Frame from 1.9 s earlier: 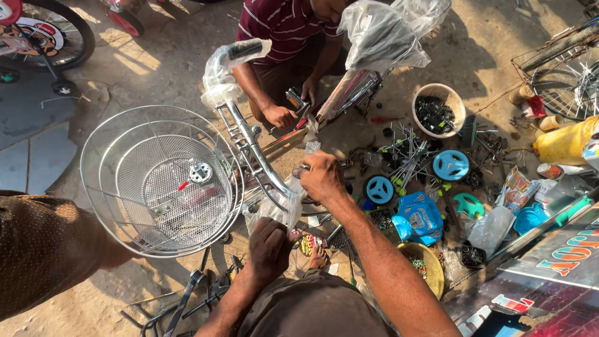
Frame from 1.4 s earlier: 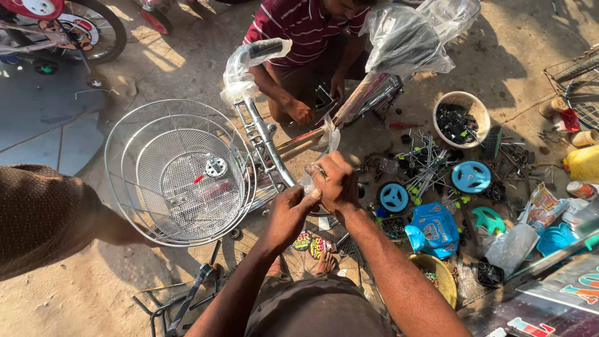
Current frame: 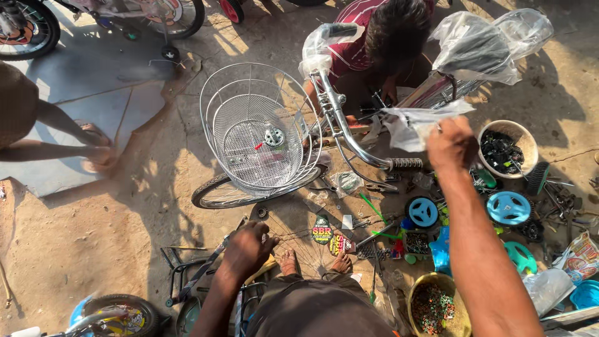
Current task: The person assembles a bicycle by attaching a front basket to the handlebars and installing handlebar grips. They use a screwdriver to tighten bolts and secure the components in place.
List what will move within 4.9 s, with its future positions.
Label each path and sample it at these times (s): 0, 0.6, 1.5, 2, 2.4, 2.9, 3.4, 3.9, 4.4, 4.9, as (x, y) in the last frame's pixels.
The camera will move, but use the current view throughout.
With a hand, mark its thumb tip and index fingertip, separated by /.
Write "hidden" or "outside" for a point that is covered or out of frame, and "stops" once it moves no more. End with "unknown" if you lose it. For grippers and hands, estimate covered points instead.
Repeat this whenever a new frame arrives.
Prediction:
bicycle with wire basket: (342, 131) (342, 131) (342, 131) (362, 109) (367, 110) (354, 131) (351, 123) (344, 132) (350, 135) (341, 137)
clear plastic grip wrapper: (416, 124) (358, 223) stops
green-handled screwdriver: hidden (423, 253) (345, 135) (286, 132) (356, 111) (386, 131) (399, 114) (397, 119) (361, 66) (343, 33)
left hand: (275, 239)/(266, 231) (352, 199)/(342, 192) (347, 180)/(338, 176) (300, 163)/(291, 157) (294, 174)/(285, 166) (370, 144)/(365, 134) (367, 127)/(368, 118) (326, 62)/(306, 68) (321, 66)/(305, 65) (321, 74)/(309, 75)
right hand: (434, 130)/(439, 126) (436, 205)/(430, 201) (345, 138)/(335, 129) (295, 135)/(292, 129) (349, 116)/(348, 104) (389, 132)/(379, 121) (391, 112)/(386, 107) (390, 118)/(382, 120) (364, 67)/(361, 60) (353, 38)/(344, 31)

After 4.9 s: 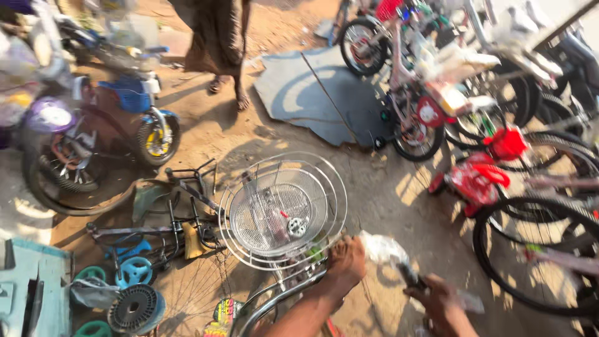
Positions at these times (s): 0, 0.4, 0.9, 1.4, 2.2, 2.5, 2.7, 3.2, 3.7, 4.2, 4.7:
bicycle with wire basket: (314, 304) (334, 316) (367, 328) (369, 325) (358, 336) (349, 318) (349, 318) (349, 318) (348, 325) (346, 308) (350, 311)
clear plastic grip wrapper: (384, 250) (378, 267) (389, 293) (449, 336) outside outside outside (401, 329) stops
silver bicycle bell with red lever: (296, 227) (296, 227) (296, 227) (296, 227) (296, 227) (296, 227) (296, 227) (285, 233) (273, 242) (281, 276) (294, 284)
green-handled screwdriver: (415, 279) (442, 308) outside outside outside outside outside outside outside outside outside
left hand: (359, 258)/(354, 245) (366, 275)/(348, 267) (367, 279)/(359, 267) (364, 276)/(357, 268) (390, 285)/(385, 264) (373, 263)/(376, 247) (284, 231)/(281, 224) (273, 253)/(269, 242) (269, 241)/(270, 236) (276, 276)/(287, 277) (283, 280)/(305, 276)
right hand: (411, 292)/(418, 281) (400, 311)/(406, 304) outside/(453, 335) outside outside outside outside outside outside outside outside

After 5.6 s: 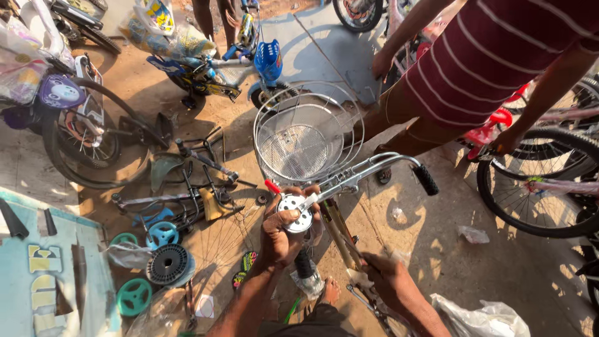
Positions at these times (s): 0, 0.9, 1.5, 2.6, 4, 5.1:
bicycle with wire basket: (342, 234) (316, 235) (316, 235) (316, 235) (316, 235) (403, 226)
silver bicycle bell with red lever: (294, 213) (228, 256) (262, 245) (226, 233) (316, 188) (434, 166)
green-handled screwdriver: (370, 265) (292, 267) (324, 274) (292, 265) (364, 253) (417, 186)
left hand: (293, 215)/(301, 192) (268, 255)/(252, 231) (289, 250)/(277, 226) (261, 244)/(246, 222) (320, 202)/(316, 184) (379, 178)/(385, 170)
right hand: (364, 268)/(358, 253) (309, 293)/(300, 261) (318, 253)/(320, 235) (301, 287)/(296, 267) (363, 264)/(361, 252) (413, 190)/(414, 183)

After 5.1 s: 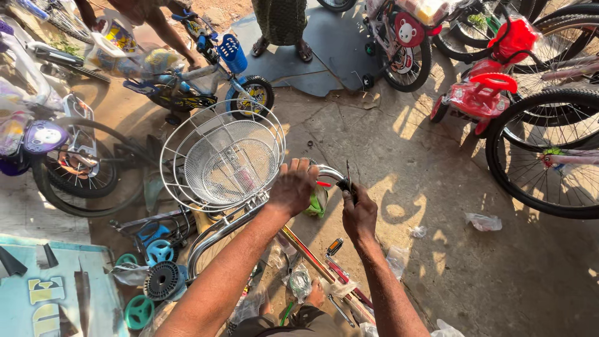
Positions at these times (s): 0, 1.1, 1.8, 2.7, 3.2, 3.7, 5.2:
bicycle with wire basket: (299, 248) (271, 232) (278, 210) (263, 229) (254, 237) (252, 249) (270, 227)
silver bicycle bell with red lever: (315, 182) (292, 162) (290, 161) (289, 163) (292, 167) (299, 174) (285, 168)
green-handled screwdriver: (351, 187) (296, 209) (285, 205) (285, 211) (301, 239) (323, 221) (313, 215)
left hand: (304, 185)/(311, 174) (294, 166)/(287, 152) (295, 164)/(287, 153) (291, 175)/(283, 152) (289, 176)/(285, 153) (293, 184)/(293, 162) (282, 181)/(279, 155)
right hand: (345, 192)/(348, 184) (311, 188)/(302, 180) (300, 182)/(296, 177) (298, 174)/(293, 180) (305, 234)/(302, 235) (320, 233)/(327, 221) (315, 235)/(322, 219)

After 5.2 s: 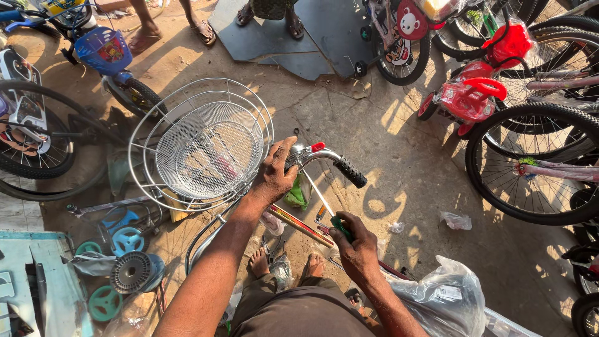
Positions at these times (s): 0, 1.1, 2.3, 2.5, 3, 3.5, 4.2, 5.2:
bicycle with wire basket: (295, 225) (296, 230) (305, 225) (298, 222) (272, 233) (266, 224) (276, 228) (272, 224)
silver bicycle bell with red lever: (299, 154) (299, 155) (301, 151) (301, 148) (303, 157) (289, 146) (300, 143) (302, 149)
green-handled screwdriver: (329, 210) (328, 207) (354, 195) (353, 205) (312, 245) (297, 243) (323, 203) (313, 200)
left hand: (294, 168)/(294, 138) (293, 169)/(294, 141) (295, 162)/(293, 136) (297, 159)/(295, 133) (294, 167)/(297, 142) (289, 160)/(286, 134) (294, 155)/(292, 128) (295, 164)/(297, 137)
right hand: (332, 232)/(338, 215) (338, 225)/(338, 209) (354, 209)/(354, 196) (351, 220)/(352, 209) (307, 259)/(315, 247) (295, 263)/(304, 250) (326, 224)/(336, 207) (311, 224)/(321, 208)

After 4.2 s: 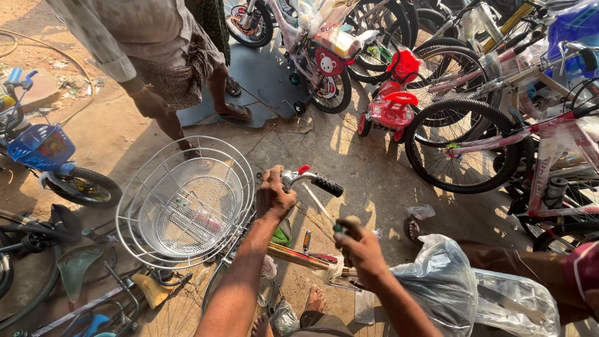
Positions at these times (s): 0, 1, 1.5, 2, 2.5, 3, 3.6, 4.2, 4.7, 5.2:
bicycle with wire basket: (292, 257) (288, 254) (289, 258) (286, 260) (281, 263) (280, 260) (284, 261) (285, 263) (286, 257) (284, 252)
silver bicycle bell with red lever: (289, 177) (293, 181) (292, 183) (291, 183) (289, 187) (288, 183) (289, 184) (286, 190) stops
green-handled screwdriver: (328, 217) (324, 213) (318, 218) (315, 209) (311, 213) (312, 205) (314, 210) (305, 216) (314, 212) (306, 218)
left hand: (287, 189)/(279, 166) (290, 195)/(286, 172) (287, 195)/(282, 174) (288, 194)/(281, 175) (287, 197)/(279, 176) (286, 197)/(277, 178) stops
right hand: (339, 232)/(339, 218) (329, 233)/(333, 217) (337, 237)/(325, 225) (324, 218)/(322, 206) (325, 218)/(326, 205) (325, 218)/(326, 213) (326, 218)/(328, 215) (324, 224)/(320, 213) (321, 219)/(326, 210) (324, 237)/(319, 224)

